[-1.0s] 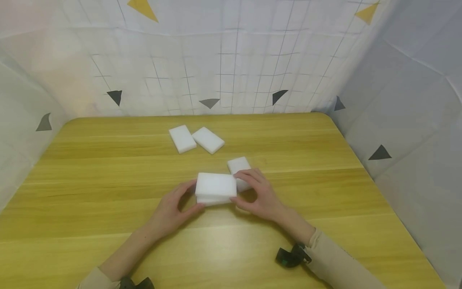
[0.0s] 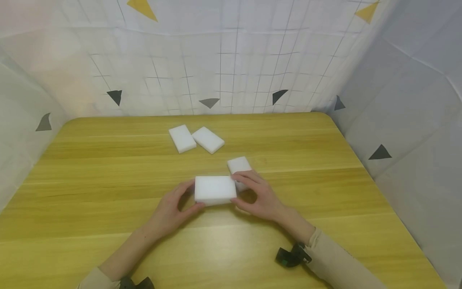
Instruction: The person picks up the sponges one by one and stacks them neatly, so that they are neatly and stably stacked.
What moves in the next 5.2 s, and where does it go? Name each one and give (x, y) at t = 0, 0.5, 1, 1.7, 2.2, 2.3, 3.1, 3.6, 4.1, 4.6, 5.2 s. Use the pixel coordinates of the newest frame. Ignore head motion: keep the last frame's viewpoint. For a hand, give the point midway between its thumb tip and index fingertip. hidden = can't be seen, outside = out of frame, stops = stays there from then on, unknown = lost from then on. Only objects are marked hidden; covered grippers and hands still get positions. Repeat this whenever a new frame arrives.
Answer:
right hand: (237, 190) (236, 189) (240, 183) (251, 172) (248, 176) (250, 175) (250, 173) (251, 173) stops

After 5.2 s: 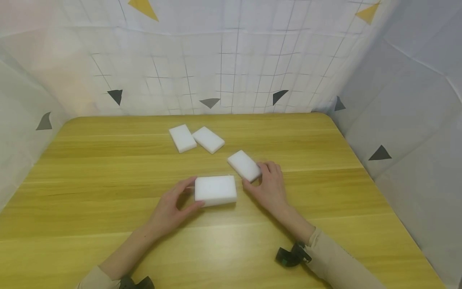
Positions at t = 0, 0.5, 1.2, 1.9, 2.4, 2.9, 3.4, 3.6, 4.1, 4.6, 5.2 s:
white rectangular sponge: (244, 166) (243, 165) (243, 164) (243, 161) (239, 162) (234, 166) (227, 174) (227, 174) (224, 178) (221, 180) (220, 181)
right hand: (254, 174) (254, 174) (254, 172) (255, 170) (253, 169) (248, 173) (243, 179) (242, 179) (240, 182) stops

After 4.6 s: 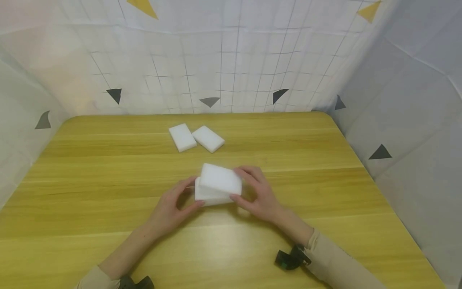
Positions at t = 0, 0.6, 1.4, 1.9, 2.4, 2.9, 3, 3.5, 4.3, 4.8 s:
left hand: (206, 191) (206, 191) (206, 191) (205, 191) (204, 190) (203, 190) (204, 190) (203, 190) (196, 180) (198, 165)

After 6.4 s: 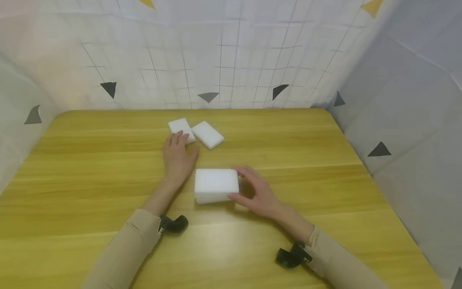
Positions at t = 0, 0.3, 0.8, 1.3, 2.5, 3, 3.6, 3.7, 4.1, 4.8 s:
white rectangular sponge: (182, 132) (183, 134) (183, 134) (187, 136) (194, 132) (197, 129) (200, 141) (198, 143) (195, 145) (190, 151)
white rectangular sponge: (208, 134) (208, 134) (208, 134) (214, 136) (220, 137) (221, 138) (223, 146) (221, 146) (219, 147) (217, 150)
left hand: (198, 141) (196, 142) (193, 143) (197, 145) (196, 142) (199, 141) (199, 152) (198, 154) (195, 156) (188, 163)

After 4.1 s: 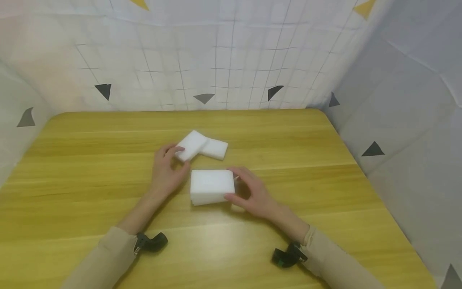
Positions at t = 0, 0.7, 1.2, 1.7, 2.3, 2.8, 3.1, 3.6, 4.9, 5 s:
white rectangular sponge: (191, 146) (185, 152) (188, 149) (192, 150) (196, 156) (207, 163) (210, 167) (211, 175) (213, 179) (213, 179)
left hand: (190, 157) (183, 164) (182, 162) (183, 163) (184, 165) (192, 172) (194, 174) (196, 178) (200, 178) (200, 178)

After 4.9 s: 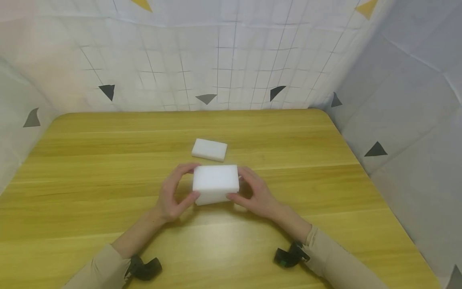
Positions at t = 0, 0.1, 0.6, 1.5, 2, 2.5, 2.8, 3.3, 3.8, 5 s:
left hand: (202, 178) (203, 178) (204, 179) (204, 179) (204, 179) (203, 178) (198, 174) (196, 165) (191, 159) (204, 151)
right hand: (233, 184) (233, 184) (236, 180) (240, 177) stops

